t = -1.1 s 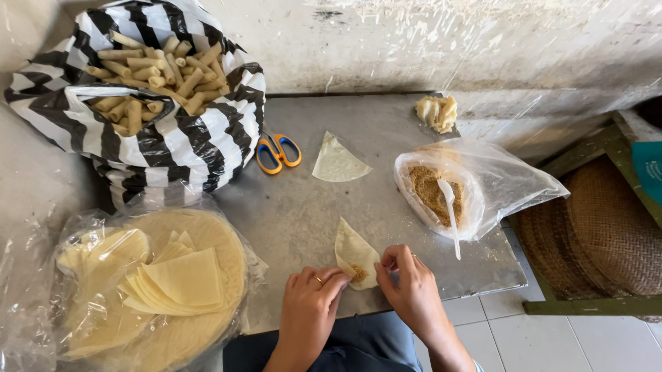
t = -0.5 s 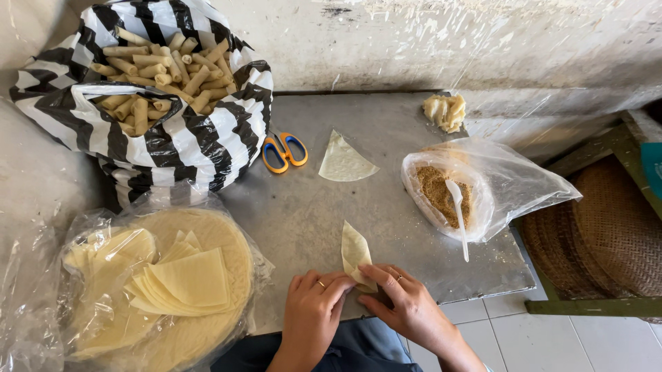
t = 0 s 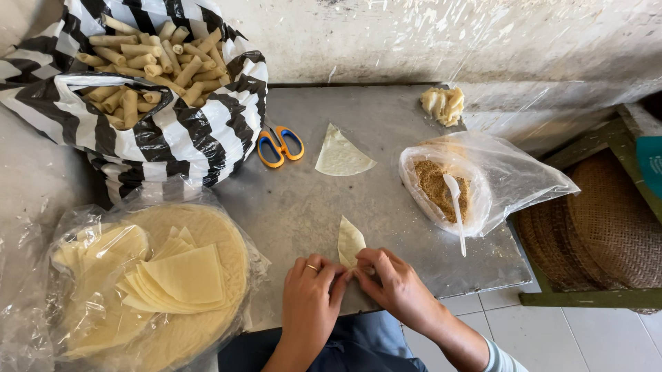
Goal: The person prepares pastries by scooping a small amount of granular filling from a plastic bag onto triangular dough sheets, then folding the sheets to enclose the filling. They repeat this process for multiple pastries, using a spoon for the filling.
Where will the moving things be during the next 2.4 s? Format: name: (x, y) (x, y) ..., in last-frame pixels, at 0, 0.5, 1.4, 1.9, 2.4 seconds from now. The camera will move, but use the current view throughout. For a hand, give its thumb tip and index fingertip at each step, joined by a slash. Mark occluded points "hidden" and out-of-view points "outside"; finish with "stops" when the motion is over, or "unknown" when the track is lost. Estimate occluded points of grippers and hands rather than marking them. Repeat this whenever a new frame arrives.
triangular dough sheet with filling: (351, 250) (351, 251) (352, 257) (355, 267) (352, 236)
left hand: (348, 276)/(342, 272) (347, 278)/(343, 273) (344, 279)/(340, 276) (344, 276)/(327, 253) (324, 281)/(306, 259)
right hand: (359, 275)/(362, 256) (361, 279)/(360, 270) (362, 277)/(361, 268) (380, 309)/(362, 275) (393, 238)/(363, 195)

